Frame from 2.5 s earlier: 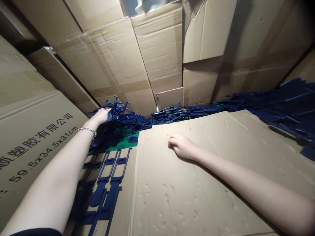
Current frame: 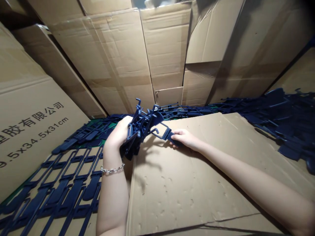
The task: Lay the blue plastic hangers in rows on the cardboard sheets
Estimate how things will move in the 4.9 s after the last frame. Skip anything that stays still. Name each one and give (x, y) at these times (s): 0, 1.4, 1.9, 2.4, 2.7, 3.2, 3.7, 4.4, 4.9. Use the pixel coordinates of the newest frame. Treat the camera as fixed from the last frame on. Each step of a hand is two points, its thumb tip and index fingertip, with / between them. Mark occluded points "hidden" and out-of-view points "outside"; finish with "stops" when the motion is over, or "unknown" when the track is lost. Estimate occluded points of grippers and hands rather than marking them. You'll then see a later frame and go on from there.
bunch of blue plastic hangers: (139, 130) hidden hidden (106, 121) (109, 127) (82, 119) (92, 122) (103, 124) (105, 125)
blue plastic hanger: (166, 134) (150, 145) (146, 143) (147, 147) stops
blue plastic hanger: hidden hidden hidden (127, 99) (147, 107) (160, 106) (175, 112) (177, 141) (172, 141)
right hand: (170, 138)/(168, 137) (133, 174)/(140, 152) (141, 175)/(138, 155) (146, 117)/(144, 113) (144, 112)/(144, 120) (161, 98)/(163, 107) (173, 101)/(174, 104) (157, 144)/(155, 145) unknown

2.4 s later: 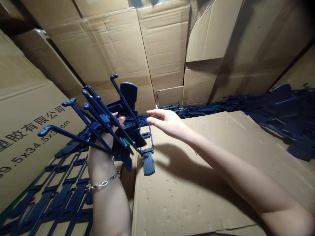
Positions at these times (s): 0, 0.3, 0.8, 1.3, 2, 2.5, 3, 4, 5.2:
bunch of blue plastic hangers: (106, 125) (108, 130) (81, 124) (92, 126) (103, 127) (106, 128) (113, 129) (131, 132) hidden
blue plastic hanger: (125, 102) (146, 111) (160, 109) (176, 114) (179, 143) (174, 143) (169, 143) (167, 151) (167, 151)
blue plastic hanger: hidden hidden hidden hidden hidden hidden hidden (154, 125) (185, 140)
left hand: (124, 117)/(121, 115) (134, 123)/(133, 120) (97, 110)/(102, 110) (97, 111)/(97, 106) (100, 116)/(101, 113) (100, 119)/(100, 115) unknown
right hand: (146, 120)/(144, 114) (144, 114)/(145, 122) (161, 99)/(164, 108) (173, 102)/(175, 104) (159, 146)/(157, 147) unknown

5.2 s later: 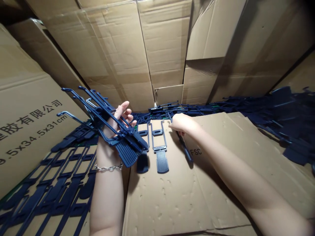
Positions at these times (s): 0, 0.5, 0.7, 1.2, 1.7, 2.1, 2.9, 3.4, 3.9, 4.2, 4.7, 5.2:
bunch of blue plastic hangers: hidden (124, 130) (126, 129) (125, 131) (114, 131) (110, 129) (111, 128) (109, 128) (104, 129) (104, 128) (103, 128) (107, 129)
blue plastic hanger: (143, 157) (143, 157) (143, 157) (143, 157) (143, 157) (143, 157) (143, 157) (143, 157) (140, 149) stops
blue plastic hanger: (181, 139) (179, 142) (178, 142) (177, 143) (177, 143) (177, 143) (178, 144) (173, 141) stops
blue plastic hanger: hidden hidden hidden hidden (177, 112) (198, 137) (191, 137) stops
right hand: (174, 127)/(176, 132) (166, 131)/(164, 129) (162, 127)/(165, 129) (145, 123)/(151, 130) (176, 107)/(185, 113) (190, 131)/(197, 133) (171, 155)/(159, 129) (159, 147)/(148, 135) (143, 181)/(138, 149) (141, 180)/(138, 145) (154, 179)/(148, 139) (166, 166)/(159, 132)

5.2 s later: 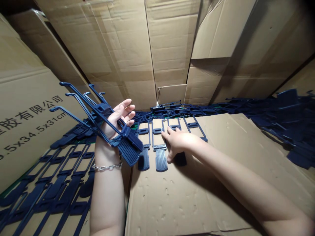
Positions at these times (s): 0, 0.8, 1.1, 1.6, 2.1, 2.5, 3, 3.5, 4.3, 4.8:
bunch of blue plastic hangers: (111, 126) (120, 128) (128, 129) (132, 128) (131, 128) (133, 128) (139, 132) (137, 132) (115, 130) (124, 133)
blue plastic hanger: (199, 135) (199, 135) (201, 138) (200, 137) (195, 138) (192, 141) stops
blue plastic hanger: hidden hidden hidden hidden hidden hidden (150, 133) (151, 121) (224, 128) (209, 132)
left hand: (124, 105)/(129, 101) (132, 104)/(138, 103) (141, 105)/(148, 106) (146, 106)/(150, 107) (147, 105)/(151, 107) (149, 106)/(153, 108) (153, 105)/(161, 109) (158, 113)/(164, 110) (132, 107)/(141, 104) (140, 108)/(148, 107)
right hand: (169, 165)/(161, 131) (182, 135)/(174, 119) (190, 134)/(187, 118) (186, 131)/(192, 125) (180, 130)/(187, 124) (172, 121)/(178, 120) (149, 128)/(152, 133) (158, 121)/(157, 119) (217, 121)/(224, 126) (206, 133)/(206, 138)

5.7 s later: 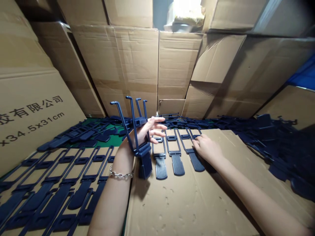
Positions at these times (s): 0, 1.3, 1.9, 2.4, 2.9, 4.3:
blue plastic hanger: (201, 144) (205, 151) stops
blue plastic hanger: hidden (236, 149) (229, 147) (214, 144) (215, 145) (226, 153)
blue plastic hanger: hidden (129, 141) (132, 141) (144, 141) (148, 122) hidden
left hand: (156, 115)/(164, 119) (154, 130)/(163, 128) (156, 131)/(160, 131) (143, 139)/(147, 136) (150, 120)/(155, 109) (150, 135)/(149, 135)
right hand: (194, 140)/(195, 145) (235, 147)/(236, 153) (226, 150)/(230, 145) (215, 147)/(215, 140) (214, 150)/(214, 141) unknown

